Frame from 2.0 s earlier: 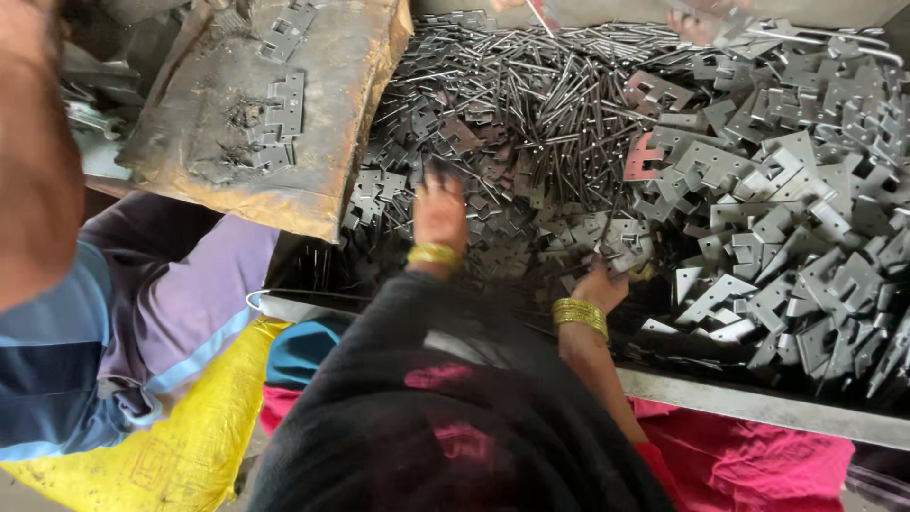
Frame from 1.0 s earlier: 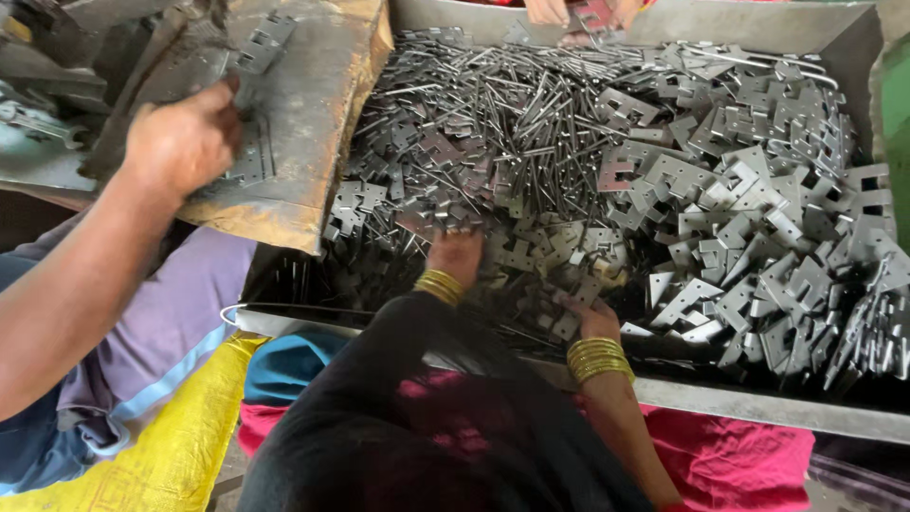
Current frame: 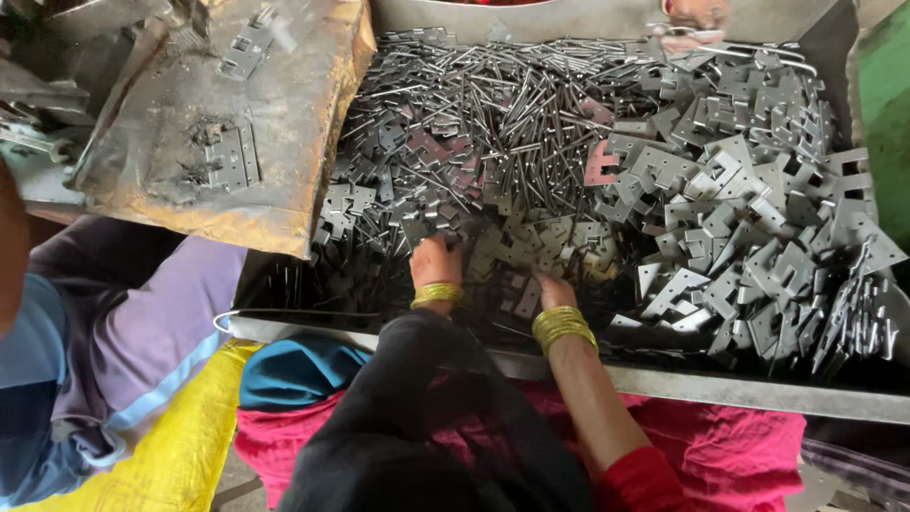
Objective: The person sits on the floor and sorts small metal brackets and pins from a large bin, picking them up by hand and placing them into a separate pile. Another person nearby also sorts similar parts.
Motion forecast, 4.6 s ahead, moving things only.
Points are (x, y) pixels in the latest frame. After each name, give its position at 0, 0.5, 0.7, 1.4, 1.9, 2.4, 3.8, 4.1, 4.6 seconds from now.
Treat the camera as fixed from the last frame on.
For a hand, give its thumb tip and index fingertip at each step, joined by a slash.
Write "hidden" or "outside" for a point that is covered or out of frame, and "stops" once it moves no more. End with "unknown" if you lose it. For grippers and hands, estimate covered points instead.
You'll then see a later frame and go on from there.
steel hinge plate: (523, 294) (486, 254) (450, 257) (450, 239) (450, 246) (280, 100) hidden hidden hidden
steel hinge plate: hidden hidden hidden hidden hidden (598, 275) (486, 240) (447, 247) (438, 259)
left hand: (470, 245)/(453, 241) (485, 280)/(471, 258) (455, 289)/(430, 266) (463, 266)/(442, 248) (464, 273)/(441, 254) (294, 103)/(260, 93) (479, 262)/(463, 248) (439, 262)/(430, 251) (426, 269)/(416, 259)
right hand: (537, 264)/(527, 271) (516, 250)/(531, 245) (606, 206)/(613, 201) (591, 247)/(598, 248) (598, 203)/(611, 212) (616, 246)/(599, 257) (478, 242)/(478, 239) (654, 298)/(652, 301) (682, 217)/(671, 205)

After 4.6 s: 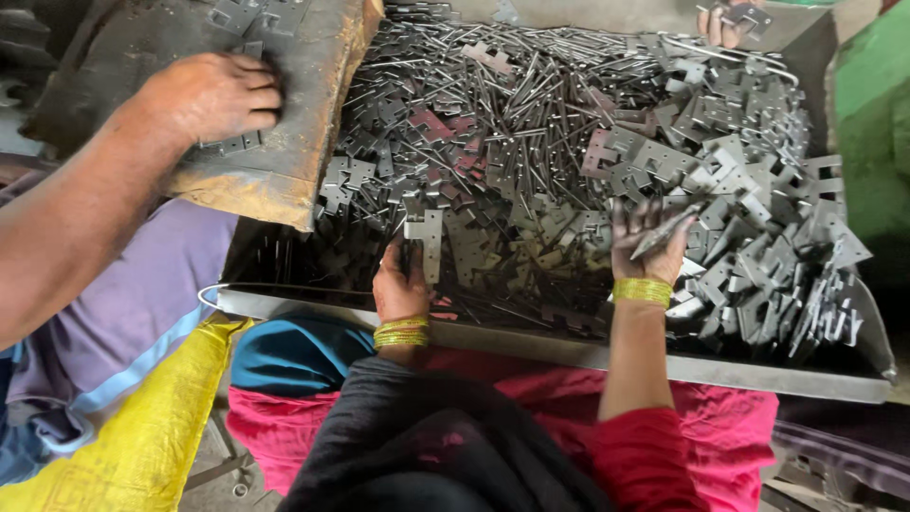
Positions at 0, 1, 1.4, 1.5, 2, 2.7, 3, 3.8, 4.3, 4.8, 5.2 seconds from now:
steel hinge plate: (425, 242) (263, 72) (258, 92) (258, 92) hidden hidden hidden hidden hidden hidden hidden
steel hinge plate: (663, 230) (521, 225) (531, 245) (524, 253) (480, 253) (403, 240) (406, 237) (416, 231) (412, 216) (231, 93) (229, 117)
steel hinge plate: hidden hidden hidden hidden hidden hidden hidden hidden hidden (554, 230) (521, 200)
left hand: (417, 251)/(406, 241) (238, 58)/(229, 53) (430, 196)/(430, 195) (420, 206)/(416, 207) (463, 239)/(448, 231) (407, 252)/(385, 230) (405, 251)/(381, 227) (412, 246)/(390, 224) (406, 229)/(385, 209) (254, 94)/(193, 73) (445, 225)/(447, 205)
right hand: (670, 211)/(660, 200) (512, 244)/(534, 241) (553, 219)/(553, 225) (540, 222)/(537, 223) (501, 211)/(506, 227) (507, 261)/(521, 251) (489, 236)/(496, 226) (544, 209)/(541, 201) (540, 243)/(550, 240) (566, 210)/(568, 206) (519, 213)/(515, 198)

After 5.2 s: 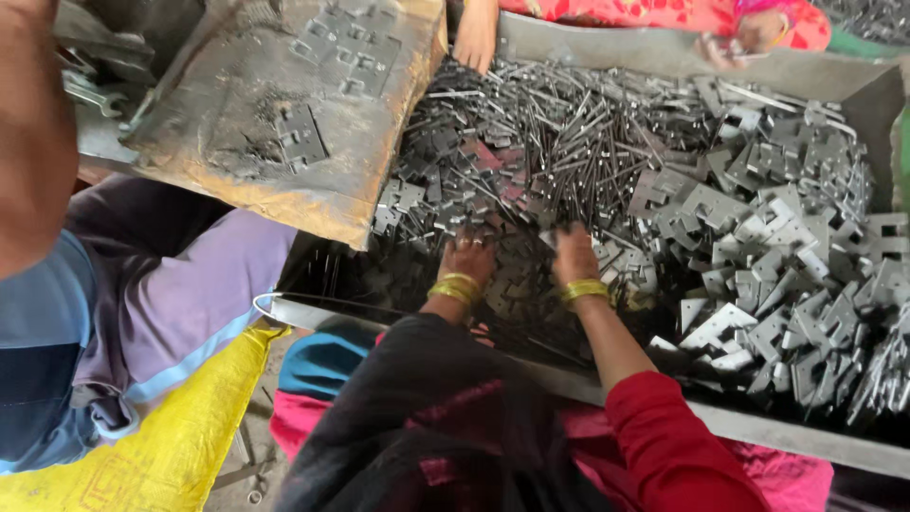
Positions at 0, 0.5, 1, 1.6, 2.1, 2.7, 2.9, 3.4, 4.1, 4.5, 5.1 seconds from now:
steel hinge plate: (560, 232) (605, 232) (554, 278) (531, 296) (526, 276) (475, 263) (444, 263) (460, 261) (318, 116) (296, 132) (296, 132)
steel hinge plate: hidden hidden hidden hidden hidden hidden (658, 299) (571, 233) (560, 302) (544, 313) (518, 265)
left hand: (483, 250)/(486, 231) (476, 240)/(473, 232) (465, 225)/(455, 219) (447, 230)/(443, 213) (513, 264)/(497, 247) (478, 274)/(470, 256) (446, 276)/(427, 255) (463, 280)/(442, 260) (335, 138)/(294, 116) (495, 263)/(494, 262) (500, 278)/(479, 252)
right hand: (557, 244)/(554, 229) (576, 239)/(585, 241) (538, 269)/(543, 270) (523, 287)/(527, 286) (540, 255)/(536, 260) (648, 327)/(649, 328) (652, 300)/(661, 292) (557, 228)/(577, 233) (571, 276)/(574, 288) (546, 288)/(552, 291) (507, 254)/(511, 258)

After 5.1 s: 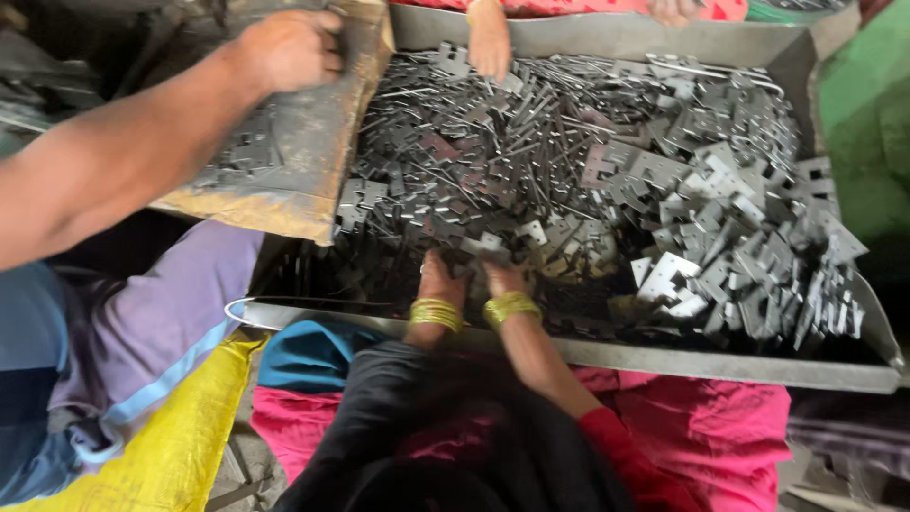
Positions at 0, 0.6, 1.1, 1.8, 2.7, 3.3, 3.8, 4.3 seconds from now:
steel hinge plate: (483, 250) (448, 255) (448, 248) (276, 119) (271, 128) (271, 128) (271, 128) hidden
steel hinge plate: hidden hidden hidden (589, 252) (542, 221) (534, 297) (531, 298) (525, 306)
left hand: (471, 268)/(449, 245) (440, 270)/(430, 250) (443, 265)/(431, 245) (291, 136)/(240, 114) (442, 270)/(436, 272) (462, 262)/(446, 256) (464, 249)/(456, 258) (461, 240)/(447, 233)
right hand: (475, 243)/(481, 247) (543, 234)/(540, 228) (547, 284)/(539, 267) (618, 234)/(597, 231) (532, 228)/(539, 217) (541, 270)/(540, 269) (537, 273)/(540, 277) (538, 276)/(539, 282)

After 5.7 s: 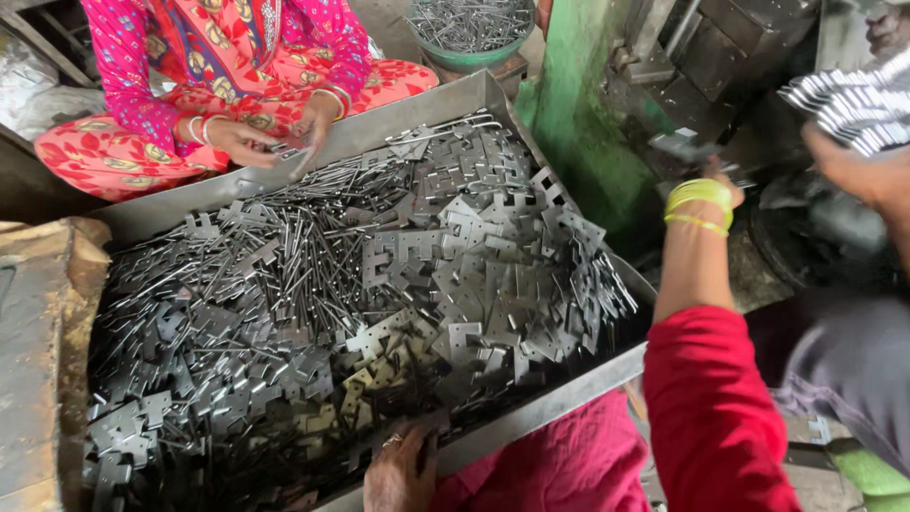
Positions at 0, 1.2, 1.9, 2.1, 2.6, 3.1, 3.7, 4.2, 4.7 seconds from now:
steel hinge plate: hidden (445, 381) (449, 384) (450, 383) (454, 382) (475, 368) (440, 389) (428, 377) (422, 385)
left hand: (429, 448)/(423, 417) (387, 374)/(382, 360) (386, 392)/(387, 370) (375, 405)/(370, 378) (369, 369)/(367, 366) (404, 393)/(392, 345) (201, 411)/(198, 422) (306, 400)/(306, 396) (201, 389)/(201, 388)
right hand: (720, 141)/(709, 152) (445, 363)/(436, 360) (459, 353)/(445, 344) (463, 351)/(451, 344) (473, 351)/(457, 346) (493, 338)/(480, 335) (433, 350)/(427, 349) (414, 344)/(427, 345) (410, 355)/(420, 352)

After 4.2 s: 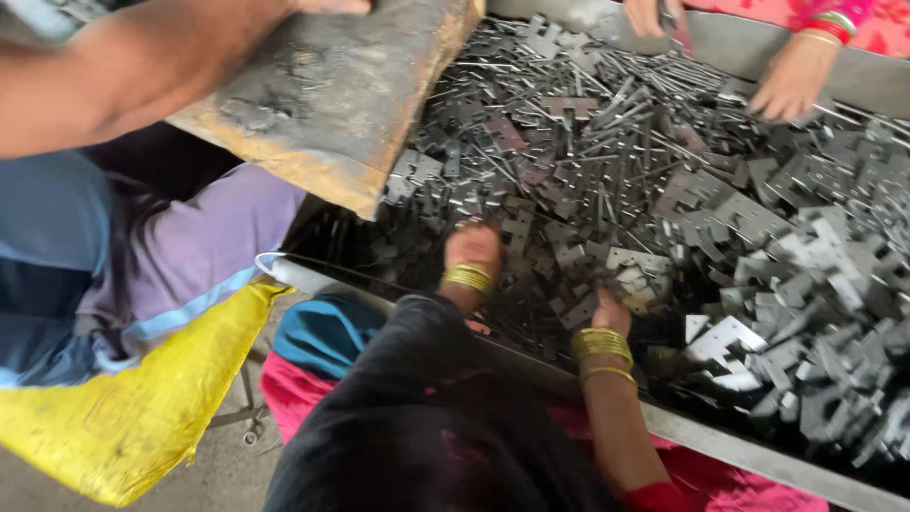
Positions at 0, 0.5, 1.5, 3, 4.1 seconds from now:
steel hinge plate: (580, 309) (570, 310) (531, 274) (415, 126) (314, 62)
steel hinge plate: hidden hidden hidden (593, 268) (549, 229)
left hand: (487, 246)/(488, 243) (425, 172)/(422, 171) (534, 248)/(523, 216) (416, 159)/(379, 131) (450, 231)/(441, 200)
right hand: (597, 276)/(598, 283) (585, 281)/(586, 284) (551, 249)/(537, 240) (599, 268)/(595, 248) (541, 238)/(559, 228)

